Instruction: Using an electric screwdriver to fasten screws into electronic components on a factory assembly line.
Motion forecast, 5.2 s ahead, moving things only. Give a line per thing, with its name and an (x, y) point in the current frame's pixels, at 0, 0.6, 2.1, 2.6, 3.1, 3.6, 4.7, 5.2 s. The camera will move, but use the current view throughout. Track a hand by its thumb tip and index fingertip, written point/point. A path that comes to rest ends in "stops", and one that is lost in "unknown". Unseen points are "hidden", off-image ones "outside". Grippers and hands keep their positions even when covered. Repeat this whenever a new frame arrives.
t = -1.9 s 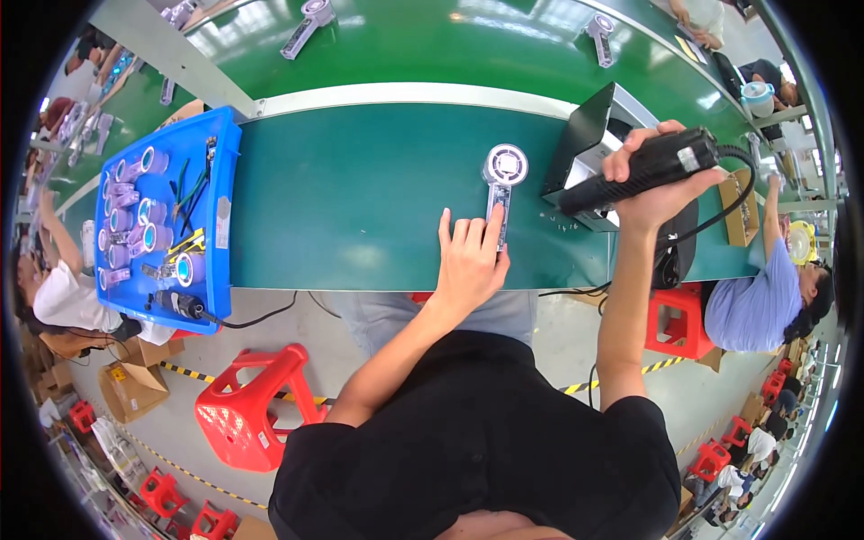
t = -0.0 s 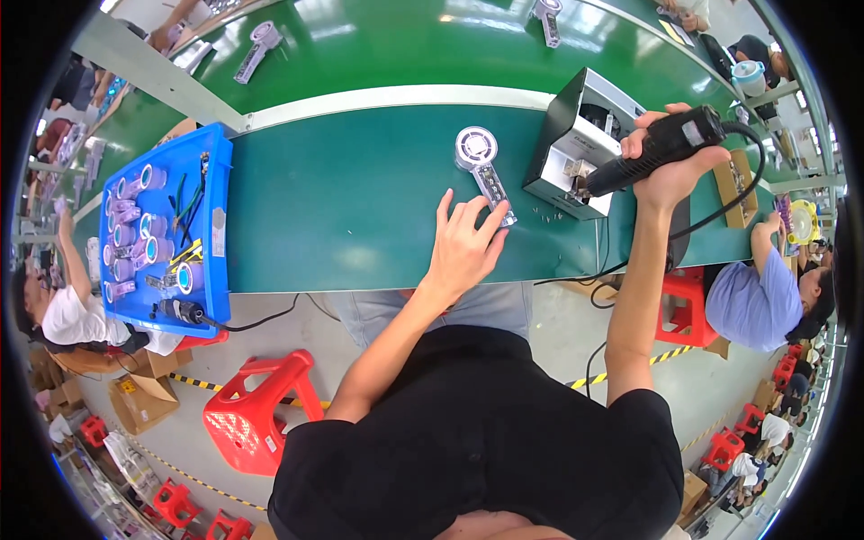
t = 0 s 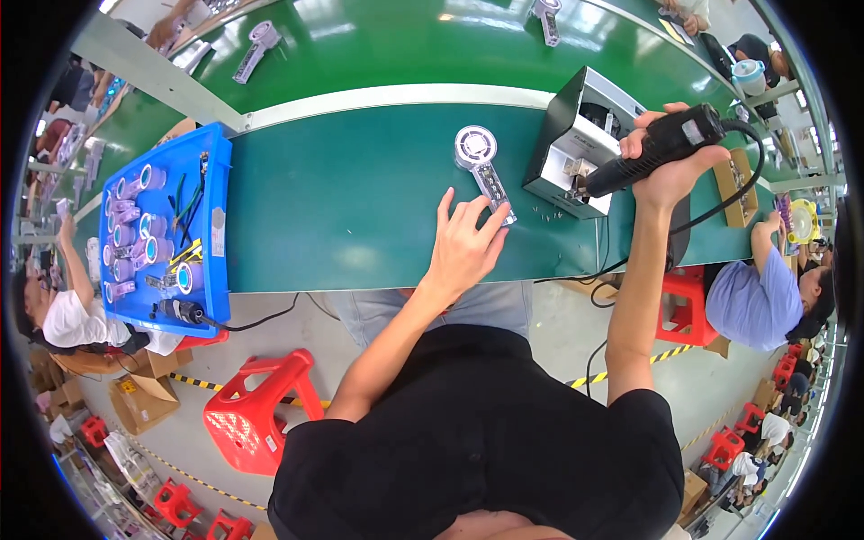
black electric screwdriver: (655, 150) (596, 186) (621, 173) (588, 193) (563, 233) (621, 214) (646, 137) (605, 152)
lavender handheld fan: (483, 170) (483, 167) (480, 166) (478, 167) (476, 169) (468, 131) (321, 33) (321, 33)
lavender handheld fan: (547, 18) (547, 18) (547, 18) (547, 18) (547, 18) (547, 18) (514, 107) (500, 182)
left hand: (501, 232)/(505, 201) (499, 231)/(506, 215) (498, 230)/(506, 195) (498, 231)/(507, 196) (495, 228)/(507, 195) (468, 183)/(474, 157) (469, 164)/(466, 126) (498, 236)/(497, 201)
right hand: (731, 161)/(661, 106) (682, 220)/(601, 147) (701, 174)/(631, 129) (677, 224)/(594, 152) (610, 302)/(542, 203) (689, 258)/(633, 168) (711, 144)/(641, 89) (692, 177)/(620, 103)

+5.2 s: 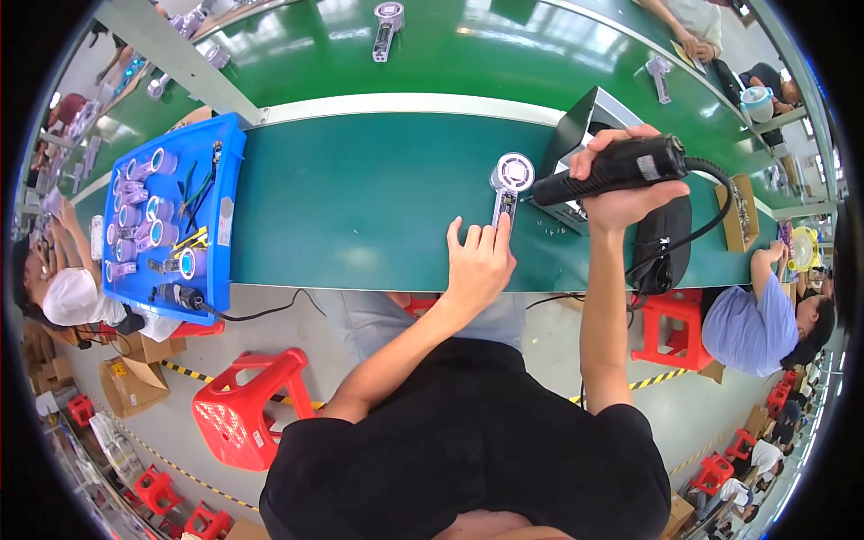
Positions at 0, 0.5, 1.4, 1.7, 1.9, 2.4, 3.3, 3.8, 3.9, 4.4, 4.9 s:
black electric screwdriver: (610, 170) (586, 156) (669, 181) (652, 167) (619, 182) (564, 155) (673, 185) (655, 167) (655, 165) (625, 206) (626, 211)
lavender handheld fan: (508, 192) (507, 190) (506, 186) (504, 188) (498, 190) (480, 186) (502, 179) (517, 181) (519, 180) (522, 178) (518, 173)
right hand: (693, 198)/(627, 123) (654, 182)/(586, 116) (740, 212)/(684, 136) (720, 179)/(658, 125) (700, 188)/(630, 134) (637, 181)/(569, 111) (741, 230)/(686, 138) (725, 182)/(668, 120) (725, 170)/(666, 117) (700, 232)/(637, 163) (698, 245)/(644, 171)

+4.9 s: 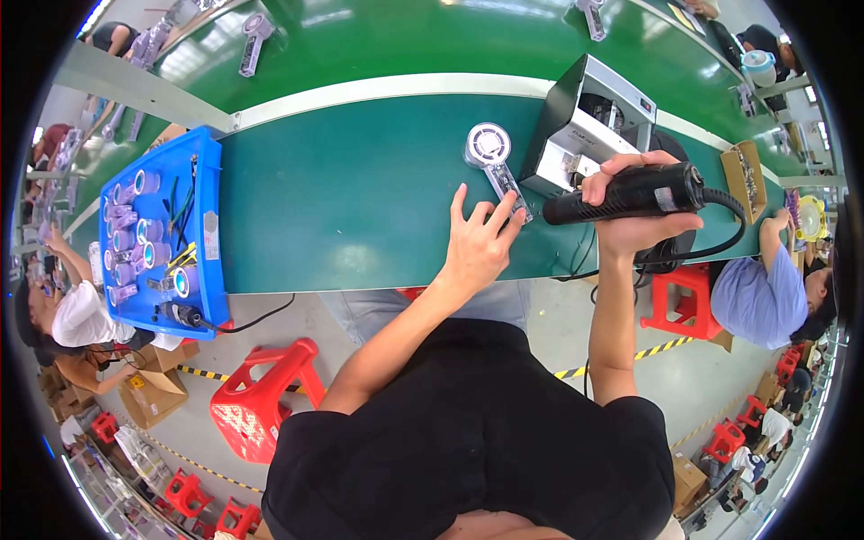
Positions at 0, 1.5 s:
black electric screwdriver: (625, 194) (628, 214)
right hand: (705, 234)/(645, 149) (709, 280)/(662, 176)

